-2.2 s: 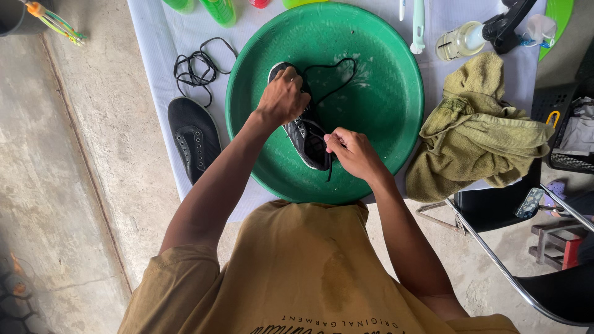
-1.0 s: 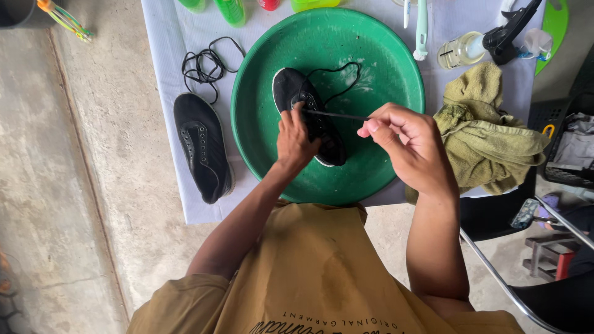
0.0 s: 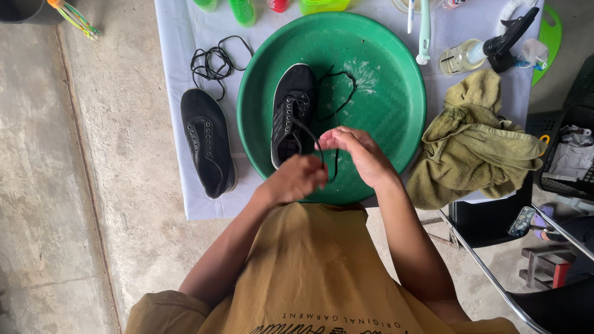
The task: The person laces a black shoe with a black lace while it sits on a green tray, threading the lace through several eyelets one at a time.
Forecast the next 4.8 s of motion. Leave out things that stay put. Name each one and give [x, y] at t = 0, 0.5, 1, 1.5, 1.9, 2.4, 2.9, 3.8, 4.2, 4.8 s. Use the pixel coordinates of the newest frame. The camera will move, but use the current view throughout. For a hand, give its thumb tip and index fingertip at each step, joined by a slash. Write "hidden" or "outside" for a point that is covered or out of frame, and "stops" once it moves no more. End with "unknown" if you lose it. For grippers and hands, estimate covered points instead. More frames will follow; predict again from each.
black canvas shoe: [293, 116] [293, 116] [292, 118] [293, 119] [291, 114] [291, 117] [293, 107] [294, 109] [296, 110] [279, 80]
black shoelace: [314, 139] [316, 163] [310, 102] [322, 119] [316, 107] [301, 130] [328, 145] [350, 98] [369, 76] [387, 40]
left hand: [322, 182]/[320, 183] [300, 179]/[305, 176] [284, 101]/[297, 93] [302, 101]/[301, 95] [299, 81]/[294, 82] [291, 89]/[298, 77] [302, 109]/[281, 118] [284, 124]/[276, 109] [288, 127]/[279, 109] [371, 120]/[386, 109]
right hand: [333, 134]/[320, 137] [337, 146]/[333, 138] [310, 107]/[309, 100] [316, 132]/[320, 120] [282, 119]/[298, 128] [303, 137]/[308, 147] [327, 139]/[328, 140] [371, 93]/[371, 120] [419, 65]/[404, 95] [422, 67]/[393, 24]

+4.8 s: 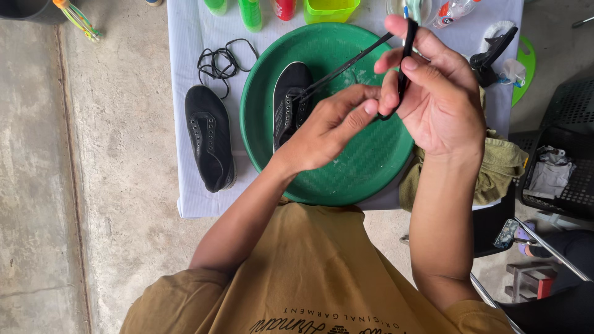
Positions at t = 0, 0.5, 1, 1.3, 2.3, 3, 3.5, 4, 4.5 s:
black shoelace: [388, 39] [397, 38] [397, 58] [370, 73] [366, 62] [353, 91] [375, 85] [390, 51] [412, 59]
left hand: [372, 110]/[384, 104] [367, 126]/[390, 133] [354, 168]/[362, 173] [324, 87]/[329, 102] [363, 123]/[357, 110] [361, 95]/[348, 84] [355, 102]/[373, 67] [344, 72]/[357, 65] [375, 102]/[403, 88]
right hand: [418, 63]/[393, 26] [407, 59]/[410, 13] [426, 66]/[398, 61] [407, 83]/[376, 87] [387, 73]/[371, 83] [326, 102]/[327, 107] [390, 90]/[395, 78] [420, 81]/[416, 82] [427, 98]/[424, 84]

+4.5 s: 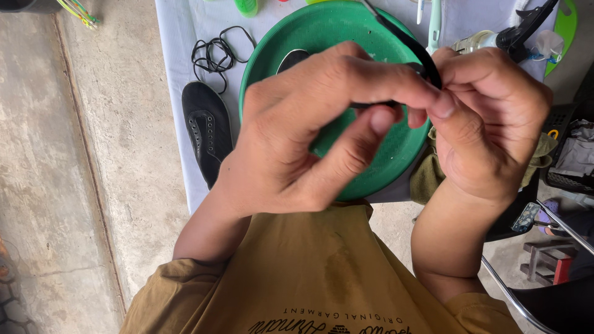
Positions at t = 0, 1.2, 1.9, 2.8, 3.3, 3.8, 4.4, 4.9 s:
black canvas shoe: [293, 60] [293, 60] [257, 103] [229, 106] [231, 109] [252, 110] [263, 121] [270, 128]
black shoelace: [420, 58] [396, 97] [333, 142] [331, 136] [329, 140] [340, 93] [302, 130] [321, 168]
left hand: [372, 115]/[404, 103] [342, 152]/[352, 144] [289, 122]/[288, 105] [292, 120]/[286, 106] [288, 116]/[284, 99] stops
right hand: [439, 99]/[436, 81] [553, 91]/[549, 89] [299, 89]/[296, 93] [291, 97]/[286, 96] [298, 102]/[288, 96] [297, 110]/[299, 103] [307, 141]/[308, 142] [348, 193]/[348, 202]

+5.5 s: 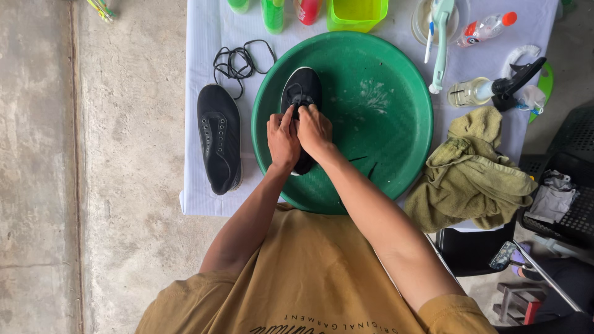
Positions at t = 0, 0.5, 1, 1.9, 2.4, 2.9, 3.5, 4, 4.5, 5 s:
black shoelace: [304, 104] [303, 106] [313, 147] [332, 122] [363, 106] [323, 140] [345, 123] [347, 123] [325, 115] [318, 111]
left hand: [292, 121]/[293, 106] [294, 121]/[292, 106] [289, 123]/[291, 107] [291, 133]/[291, 111] [292, 135]/[291, 111] [321, 123]/[320, 121] [315, 117]/[311, 122] [302, 123]/[302, 114] [297, 118]/[303, 116] [306, 123]/[304, 110]
right hand: [296, 118]/[302, 113] [297, 119]/[301, 123] [318, 161]/[323, 170] [360, 132]/[356, 138] [478, 95]/[462, 100] [318, 129]/[319, 122] [397, 113]/[389, 115] [346, 97]/[345, 84] [315, 114]/[321, 112] [314, 110]/[316, 109]

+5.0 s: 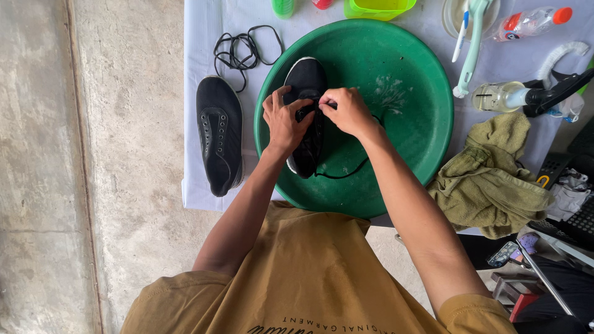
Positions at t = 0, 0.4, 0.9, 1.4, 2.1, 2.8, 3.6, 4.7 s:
black shoelace: [325, 104] [372, 128] [349, 111] [352, 113] [350, 153] [346, 144] [331, 165] [326, 136]
left hand: [312, 117]/[310, 103] [310, 114]/[308, 110] [301, 119]/[301, 115] [312, 124]/[310, 108] [312, 122]/[313, 113] [308, 124]/[315, 113] [311, 120]/[314, 112] [296, 143]/[287, 113]
right hand: [321, 104]/[323, 102] [321, 110]/[327, 103] [309, 120]/[309, 120] [310, 115]/[313, 118] [404, 188]/[392, 195] [310, 126]/[318, 135] [346, 131]/[359, 107] [331, 139]/[326, 145]

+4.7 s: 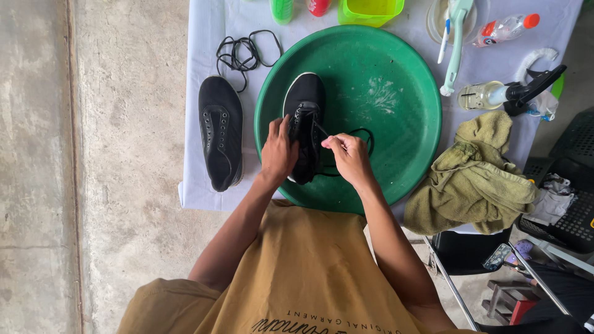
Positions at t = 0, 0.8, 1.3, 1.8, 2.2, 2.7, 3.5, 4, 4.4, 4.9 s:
black canvas shoe: [303, 128] [316, 129] [314, 131] [307, 129] stops
black shoelace: [325, 135] [356, 135] [360, 132] [361, 134] [360, 134] [348, 140] [353, 146] [341, 136] [376, 123] [372, 133]
left hand: [296, 143]/[287, 114] [313, 121]/[329, 107] [319, 121]/[328, 118] [306, 117]/[321, 112] [307, 128]/[318, 104] [302, 123]/[294, 103] [295, 138]/[289, 134] [297, 138]/[291, 132] [297, 142]/[289, 132] [322, 133]/[303, 132]
right hand: [330, 138]/[325, 144] [322, 144]/[321, 143] [336, 145]/[332, 151] [332, 147]/[326, 144] [336, 141]/[329, 147] [360, 141]/[361, 140] [310, 159]/[314, 158] [367, 149]/[357, 155] [528, 136]/[508, 144] [468, 94]/[466, 85]

